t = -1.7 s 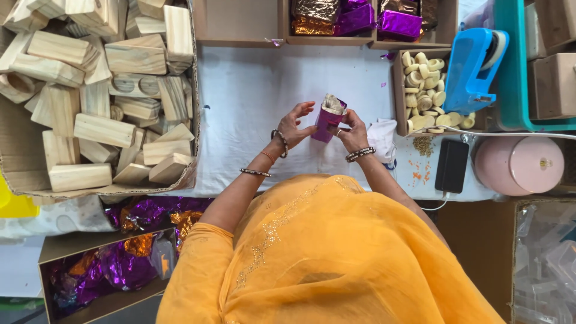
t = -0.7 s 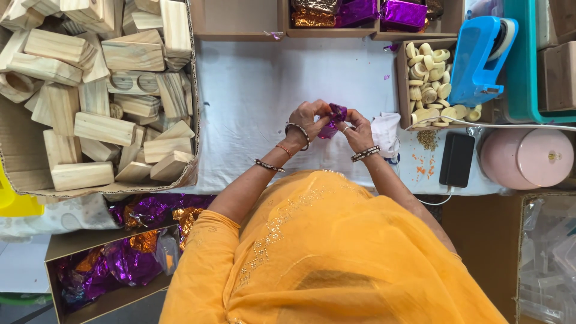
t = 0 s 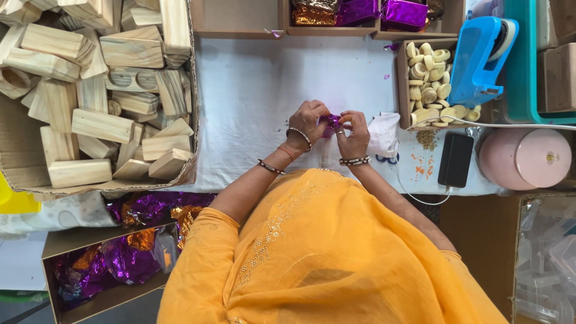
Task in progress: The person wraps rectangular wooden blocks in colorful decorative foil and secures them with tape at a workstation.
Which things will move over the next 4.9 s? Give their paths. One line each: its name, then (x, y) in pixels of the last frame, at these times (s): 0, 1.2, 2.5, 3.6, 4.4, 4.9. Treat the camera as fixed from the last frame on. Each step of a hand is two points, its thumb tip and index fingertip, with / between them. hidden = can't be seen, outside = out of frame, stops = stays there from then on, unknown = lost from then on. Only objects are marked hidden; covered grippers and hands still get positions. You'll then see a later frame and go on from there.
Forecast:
wooden block wrapped in purple foil: (331, 124) (331, 122) (336, 116) stops
left hand: (326, 117)/(325, 116) (330, 131)/(329, 124) (330, 120)/(334, 115) stops
right hand: (338, 125)/(342, 119) (335, 128)/(337, 124) (347, 142)/(344, 132) (511, 83)/(522, 80) (505, 67)/(502, 72) (508, 65)/(505, 70)

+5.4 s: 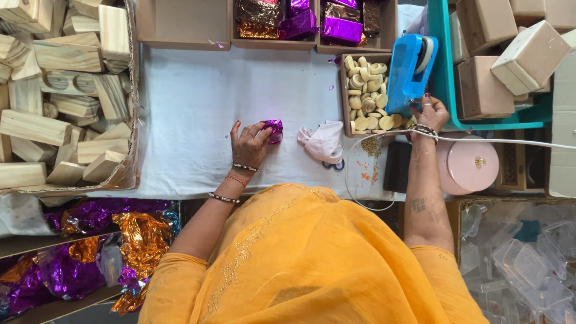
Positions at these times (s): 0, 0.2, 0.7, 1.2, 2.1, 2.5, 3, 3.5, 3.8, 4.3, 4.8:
left hand: (269, 135)/(269, 129) (268, 136)/(269, 129) (268, 135)/(269, 128) (268, 135)/(269, 128) (267, 133)/(269, 127) (267, 134)/(268, 127) (266, 132)/(268, 126) (265, 132)/(267, 126) (265, 132)/(267, 126) (272, 130)/(274, 125) (277, 138)/(280, 135)
right hand: (427, 93)/(424, 99) (425, 97)/(422, 103) (415, 105)/(423, 102) (415, 108)/(418, 108) (417, 108)/(418, 112) (417, 105)/(416, 111) (416, 106)/(415, 112) (417, 108)/(417, 112) (418, 121)/(420, 125) (354, 168)/(353, 168) (288, 135)/(288, 139)

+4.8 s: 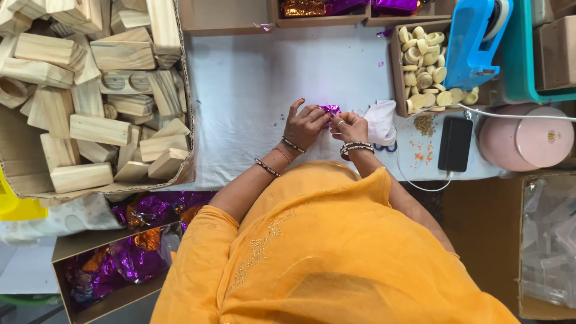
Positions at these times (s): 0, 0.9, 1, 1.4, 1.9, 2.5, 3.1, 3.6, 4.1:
wooden block wrapped in purple foil: (329, 114) (328, 116) (328, 116) (329, 115) (318, 109) (322, 111) (327, 110) (316, 118) (315, 119)
left hand: (324, 119)/(327, 115) (324, 122)/(325, 116) (323, 123)/(325, 115) (324, 122)/(325, 114) (315, 114)/(316, 99) (304, 114)/(297, 106) (313, 109)/(310, 92) (313, 118)/(319, 108) (312, 117)/(314, 111)
right hand: (334, 115)/(333, 119) (330, 118)/(334, 127) (329, 120)/(335, 131) (331, 123)/(334, 133) (337, 138)/(338, 143) (335, 118)/(332, 116) (334, 124)/(331, 121) (326, 124)/(325, 106) (325, 127)/(321, 111)

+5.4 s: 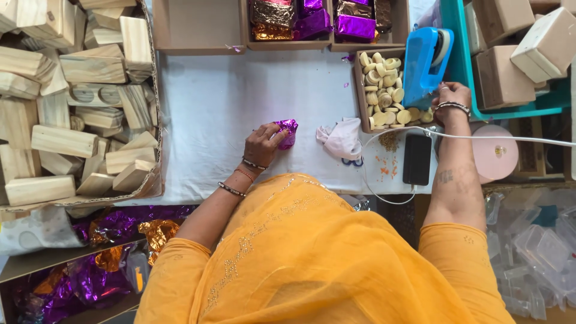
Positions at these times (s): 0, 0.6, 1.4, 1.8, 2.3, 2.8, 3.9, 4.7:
right hand: (441, 82)/(439, 86) (439, 81)/(439, 85) (442, 81)/(443, 90) (438, 92)/(438, 101) (437, 96)/(436, 105) (438, 98)/(440, 103) (438, 110)/(439, 107) (311, 140)/(312, 137)

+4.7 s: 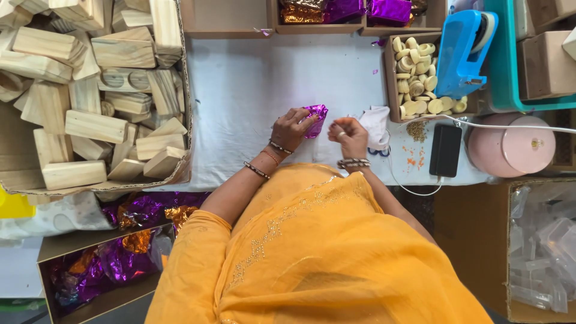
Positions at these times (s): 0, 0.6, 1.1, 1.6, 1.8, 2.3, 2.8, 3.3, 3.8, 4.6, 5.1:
left hand: (309, 126)/(315, 116) (308, 127)/(315, 118) (307, 125)/(315, 116) (306, 121)/(308, 113) (299, 114)/(295, 93) (303, 116)/(289, 98) (304, 111)/(301, 106) (298, 112)/(295, 113) (313, 134)/(309, 108) (314, 129)/(314, 115) (313, 127)/(313, 103)
right hand: (335, 125)/(336, 122) (321, 120)/(327, 118) (322, 125)/(327, 126) (328, 139)/(328, 141) (326, 141)/(325, 143) (327, 124)/(320, 124) (334, 122)/(331, 118) (331, 122)/(332, 117) (315, 136)/(325, 119) (332, 133)/(331, 118) (325, 128)/(324, 120)

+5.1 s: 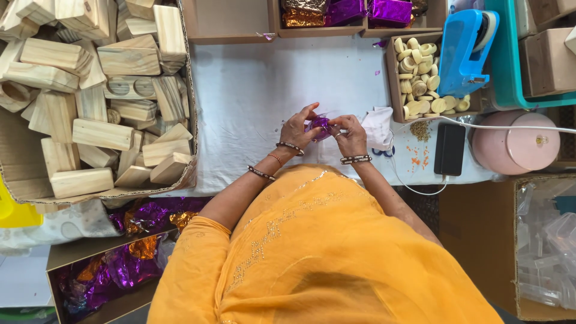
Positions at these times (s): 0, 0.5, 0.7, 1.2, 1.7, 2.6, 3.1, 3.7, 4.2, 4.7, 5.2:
left hand: (319, 129)/(319, 105) (320, 126)/(321, 121) (321, 129)/(323, 119) (316, 126)/(316, 123) (317, 131)/(314, 125) (318, 127)/(319, 127) stops

